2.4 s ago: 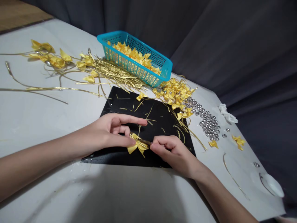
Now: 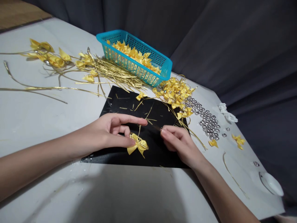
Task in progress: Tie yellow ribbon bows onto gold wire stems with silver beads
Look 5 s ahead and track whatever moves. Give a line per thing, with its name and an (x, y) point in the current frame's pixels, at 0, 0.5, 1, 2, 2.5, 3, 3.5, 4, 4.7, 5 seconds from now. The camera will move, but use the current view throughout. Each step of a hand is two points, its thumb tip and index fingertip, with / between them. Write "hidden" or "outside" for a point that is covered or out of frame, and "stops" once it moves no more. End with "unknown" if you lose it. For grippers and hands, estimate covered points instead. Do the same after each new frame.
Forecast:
yellow ribbon bow with silver bead and gold wire: (138, 144) (139, 147) (152, 144) (153, 142) (152, 136) (144, 149) (147, 151) (148, 147) stops
left hand: (138, 143)/(147, 123) (140, 145)/(150, 119) (149, 149)/(148, 145) (145, 141)/(126, 146) (138, 123)/(127, 137) (143, 129)/(130, 143) (146, 139)/(126, 149) (149, 145)/(141, 149) (148, 140)/(139, 150) (146, 142)/(140, 134)
right hand: (158, 130)/(169, 143) (148, 144)/(148, 142) (152, 137)/(154, 146) (153, 133)/(152, 135) (155, 132)/(154, 133) (149, 137)/(143, 145) (147, 141)/(148, 145) (149, 139)/(149, 145) (151, 134)/(151, 141) (149, 134)/(149, 139)

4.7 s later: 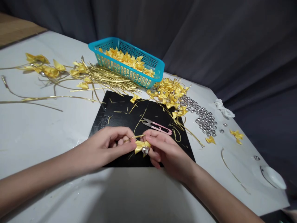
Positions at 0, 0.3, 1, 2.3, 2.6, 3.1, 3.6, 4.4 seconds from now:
yellow ribbon bow with silver bead and gold wire: (142, 147) (142, 147) (137, 146) (134, 155) (134, 157) (135, 154) (132, 159) (131, 154)
left hand: (140, 141)/(132, 152) (138, 142)/(133, 136) (137, 143)/(128, 136) (135, 151)/(137, 151) (134, 158)/(134, 158) (140, 147)/(136, 151) (139, 151)/(127, 152) (132, 144)/(129, 141)
right hand: (143, 135)/(144, 142) (141, 135)/(142, 140) (130, 155)/(137, 141) (146, 135)/(146, 136) (148, 138)/(148, 138) (146, 136)/(146, 137) (139, 145)/(139, 139) (141, 143)/(144, 142)

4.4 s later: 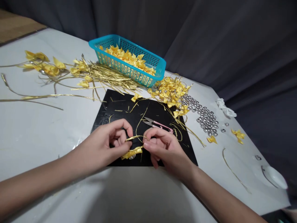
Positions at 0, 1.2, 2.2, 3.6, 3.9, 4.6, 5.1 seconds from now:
yellow ribbon bow with silver bead and gold wire: (132, 153) (138, 145) (135, 147) (145, 149) (144, 139) (142, 150) (141, 151)
left hand: (133, 144)/(130, 140) (135, 140)/(130, 148) (134, 138)/(134, 138) (139, 155)/(132, 159) (137, 142)/(130, 150) (136, 143)/(124, 163) (134, 144)/(119, 166)
right hand: (143, 143)/(146, 142) (149, 144)/(147, 144) (142, 146)/(140, 141) (156, 135)/(155, 141) (159, 129)/(161, 136) (164, 143)/(164, 148) (162, 145)/(162, 151)

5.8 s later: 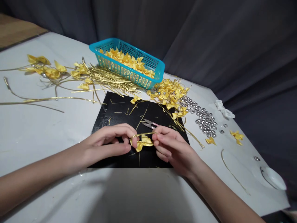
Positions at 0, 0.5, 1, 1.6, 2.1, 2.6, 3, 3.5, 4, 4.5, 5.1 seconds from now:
yellow ribbon bow with silver bead and gold wire: (143, 142) (174, 111) (200, 89) hidden hidden hidden hidden hidden hidden hidden hidden
thin gold wire: (137, 126) (137, 126) (137, 126) (138, 139) (141, 133) (135, 129) (138, 127) (165, 144) (161, 139) (143, 124) (145, 130)
left hand: (135, 144)/(136, 153) (129, 126)/(132, 122) (129, 127)/(129, 127) (138, 153)/(135, 156) (133, 128)/(129, 142) (106, 102)/(112, 100) (126, 116)/(124, 105) (160, 164)/(159, 142) (162, 157)/(156, 158) (135, 125)/(133, 129) (154, 154)/(155, 152)
right hand: (156, 136)/(157, 140) (183, 96)/(177, 105) (191, 76)/(188, 76) (164, 126)/(160, 126) (152, 139)/(143, 136) (147, 141)/(142, 144) (154, 134)/(145, 136) (173, 127)/(165, 130) (167, 127)/(161, 128) (164, 124)/(160, 125) (154, 133)/(153, 139)

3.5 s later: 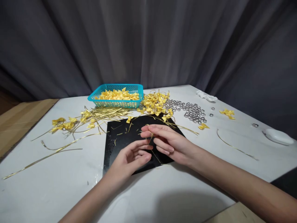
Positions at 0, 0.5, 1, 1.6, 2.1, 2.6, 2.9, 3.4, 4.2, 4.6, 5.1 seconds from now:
thin gold wire: (150, 141) (147, 139) (134, 134) (138, 138) (142, 142) (141, 147) (137, 133) (135, 133) (140, 134) (142, 141) (140, 145)
left hand: (152, 155)/(150, 142) (151, 150)/(151, 154) (130, 137)/(131, 141) (149, 152)/(151, 151) (142, 150)/(143, 158) (135, 150)/(136, 155) (120, 141)/(119, 144) (112, 140)/(111, 139) (131, 148)/(132, 134) (143, 142)/(143, 147) (139, 141)/(140, 148)
right hand: (147, 128)/(143, 132) (147, 130)/(141, 132) (148, 129)/(144, 130) (142, 137)/(140, 140) (155, 123)/(152, 123) (149, 146)/(149, 151) (158, 128)/(158, 133) (160, 128)/(160, 131) (149, 136)/(148, 139) (145, 139)/(145, 142) (144, 144)/(142, 147)

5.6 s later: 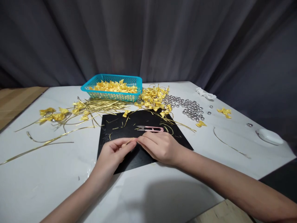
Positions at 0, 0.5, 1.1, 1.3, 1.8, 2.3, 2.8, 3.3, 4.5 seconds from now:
left hand: (141, 141)/(138, 142) (140, 140)/(138, 144) (137, 137)/(134, 146) (137, 137)/(132, 147) (134, 139)/(131, 144) (133, 141)/(132, 142) (133, 139)/(130, 138) (134, 139)/(132, 141) (138, 138)/(132, 149)
right hand: (141, 142)/(139, 143) (134, 143)/(131, 142) (134, 141)/(134, 142) (133, 141)/(136, 142) (133, 144)/(136, 145) (132, 144)/(135, 146) (132, 144)/(136, 145) (132, 143)/(136, 145) (137, 143)/(136, 144)

